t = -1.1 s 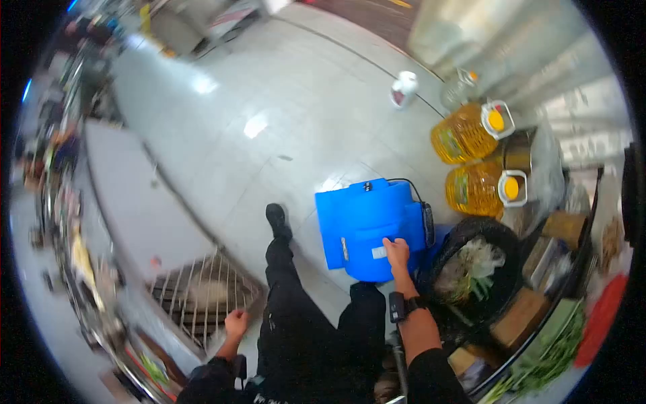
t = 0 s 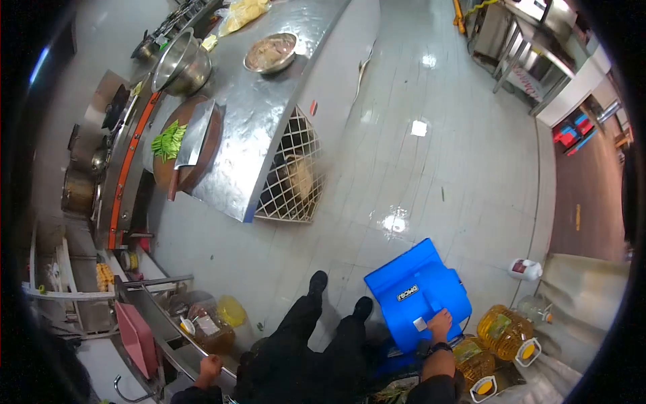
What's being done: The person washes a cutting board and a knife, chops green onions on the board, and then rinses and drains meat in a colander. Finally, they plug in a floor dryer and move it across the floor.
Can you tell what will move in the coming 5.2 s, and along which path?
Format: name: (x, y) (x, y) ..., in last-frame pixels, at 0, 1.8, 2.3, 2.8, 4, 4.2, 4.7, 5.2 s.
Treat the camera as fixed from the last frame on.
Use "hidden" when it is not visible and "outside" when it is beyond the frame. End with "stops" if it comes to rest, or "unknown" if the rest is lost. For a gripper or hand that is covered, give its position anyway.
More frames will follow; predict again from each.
blue floor dryer: (420, 295) hidden (403, 298) (373, 304) (185, 216) stops

